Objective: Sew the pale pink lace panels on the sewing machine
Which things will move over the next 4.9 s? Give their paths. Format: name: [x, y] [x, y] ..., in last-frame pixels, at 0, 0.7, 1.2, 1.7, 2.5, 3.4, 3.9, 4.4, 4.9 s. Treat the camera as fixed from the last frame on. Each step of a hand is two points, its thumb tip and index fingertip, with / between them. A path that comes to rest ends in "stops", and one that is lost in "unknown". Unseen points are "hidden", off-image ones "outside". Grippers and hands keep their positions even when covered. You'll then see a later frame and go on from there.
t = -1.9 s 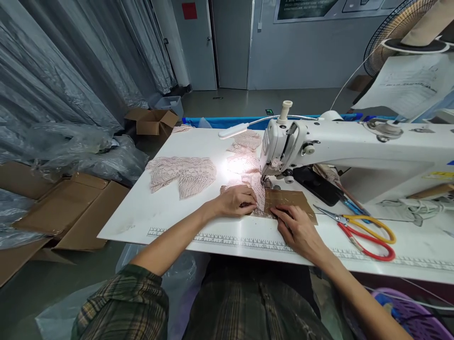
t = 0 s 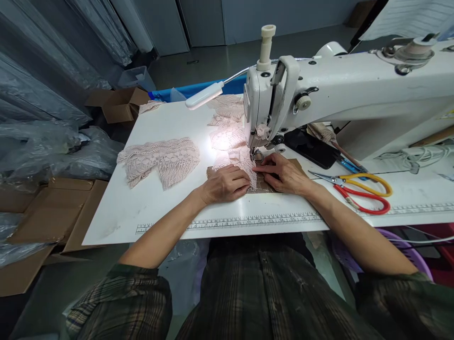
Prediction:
pale pink lace panel: [240, 162] [240, 159] [237, 157] [234, 154] [232, 146] [230, 140] stops
left hand: [248, 186]/[250, 187] [246, 191]/[248, 191] [248, 191]/[249, 184] [250, 188]/[251, 177] [250, 181]/[250, 169] [251, 180]/[251, 161] stops
right hand: [265, 175]/[251, 172] [264, 179]/[251, 177] [262, 177]/[251, 171] [259, 174]/[251, 167] [260, 174]/[251, 167] [270, 166]/[263, 168] [268, 154]/[268, 165] [269, 148]/[269, 163] [268, 148]/[268, 164]

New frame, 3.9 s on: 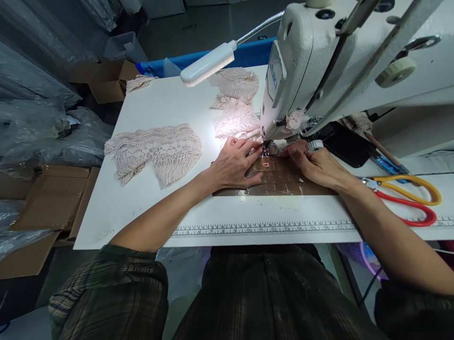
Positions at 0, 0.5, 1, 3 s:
left hand: [262, 174]/[264, 155] [261, 174]/[263, 156] [262, 175]/[264, 156] [179, 149]/[176, 160]
right hand: [289, 150]/[284, 161] [289, 141]/[285, 158] [290, 142]/[284, 158] [285, 164]/[279, 159]

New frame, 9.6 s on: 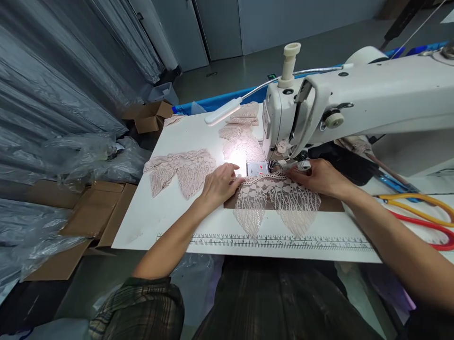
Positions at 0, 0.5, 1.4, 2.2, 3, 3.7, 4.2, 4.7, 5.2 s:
pale pink lace panel: [275, 199] [280, 199] [252, 199] [249, 196] [249, 198] [253, 202] [254, 202] [259, 197] [258, 197]
left hand: [242, 179]/[239, 173] [263, 206]/[264, 191] [247, 193]/[242, 173] [248, 188]/[243, 172] [247, 190]/[238, 172] [257, 184]/[260, 179] [261, 190]/[262, 178] [265, 189]/[269, 174] [263, 190]/[271, 176]

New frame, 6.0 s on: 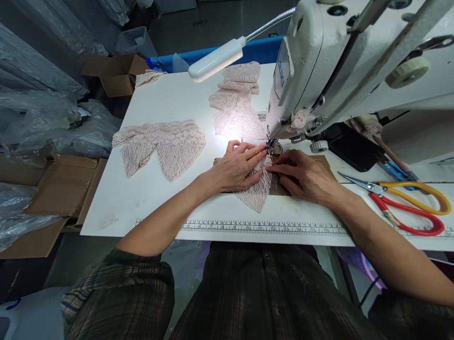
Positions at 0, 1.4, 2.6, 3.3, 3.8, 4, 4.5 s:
pale pink lace panel: [254, 179] [255, 165] [254, 162] [252, 156] [253, 154] [252, 155] [253, 151]
left hand: [260, 172]/[267, 156] [258, 155]/[257, 142] [263, 178]/[259, 177] [263, 181]/[263, 183] [260, 184]/[264, 184] [260, 183]/[264, 185] [266, 183]/[261, 187]
right hand: [280, 177]/[267, 172] [279, 174]/[267, 165] [275, 184]/[268, 169] [276, 194]/[267, 183] [283, 167]/[268, 159] [282, 169]/[267, 163] [284, 175]/[268, 174]

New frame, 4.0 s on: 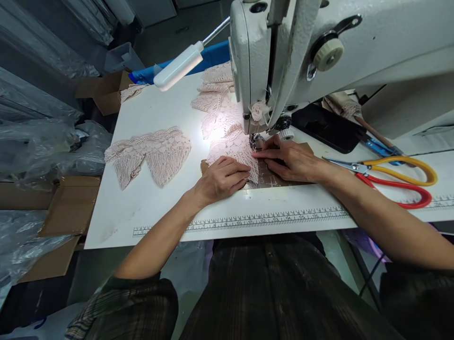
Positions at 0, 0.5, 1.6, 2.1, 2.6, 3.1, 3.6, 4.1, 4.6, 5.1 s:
pale pink lace panel: [236, 152] [235, 148] [232, 144] [232, 141] [233, 141] [228, 137] [226, 130] [223, 128] [224, 125] [223, 124]
left hand: [246, 179]/[251, 180] [251, 178]/[249, 182] [249, 171]/[251, 170] [249, 171]/[248, 175] [250, 173]/[249, 175] [247, 179]/[250, 176] [246, 176]/[252, 168] [247, 174]/[253, 162] [247, 171]/[252, 153] [247, 169]/[252, 150]
right hand: [266, 162]/[252, 158] [269, 168]/[255, 169] [274, 156]/[259, 150] [270, 164]/[252, 161] [269, 166]/[252, 164] [268, 166]/[252, 164] [266, 164]/[252, 156] [263, 164]/[252, 156] [262, 163]/[252, 154] [271, 136]/[268, 151]

